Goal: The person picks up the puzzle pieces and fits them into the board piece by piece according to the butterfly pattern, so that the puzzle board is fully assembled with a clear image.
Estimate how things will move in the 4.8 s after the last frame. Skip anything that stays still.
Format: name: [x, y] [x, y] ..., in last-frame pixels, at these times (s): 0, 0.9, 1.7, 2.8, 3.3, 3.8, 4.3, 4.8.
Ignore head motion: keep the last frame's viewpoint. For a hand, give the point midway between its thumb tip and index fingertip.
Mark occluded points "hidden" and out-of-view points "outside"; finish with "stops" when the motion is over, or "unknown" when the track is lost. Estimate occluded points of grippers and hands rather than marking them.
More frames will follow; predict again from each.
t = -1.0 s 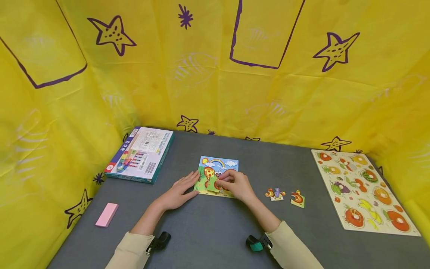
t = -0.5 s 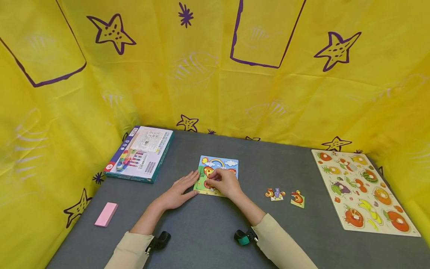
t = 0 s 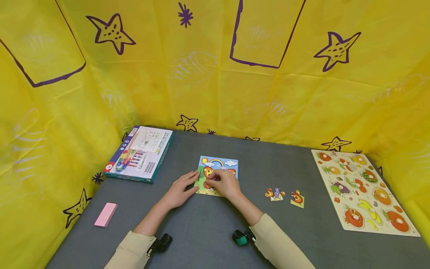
puzzle piece with purple butterfly body: [276, 194] [276, 194] [276, 194] [276, 194] [276, 195] [277, 193] [247, 188] [218, 185]
right hand: [204, 182] [204, 180] [202, 186] [268, 190] [276, 197] [274, 194] [245, 184] [218, 182]

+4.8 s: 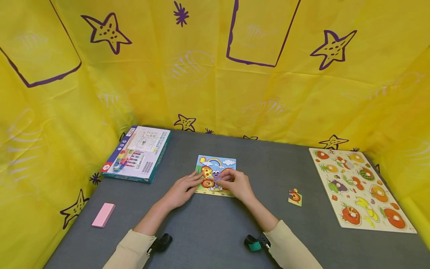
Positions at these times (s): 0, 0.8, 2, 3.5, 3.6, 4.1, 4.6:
yellow-green puzzle piece with orange wing: [295, 197] [295, 197] [295, 197] hidden hidden [295, 197] [259, 190]
left hand: [199, 184] [200, 186] [199, 187] [208, 194] stops
right hand: [216, 182] [215, 183] [214, 186] [264, 187] [276, 189] [296, 201] [262, 188]

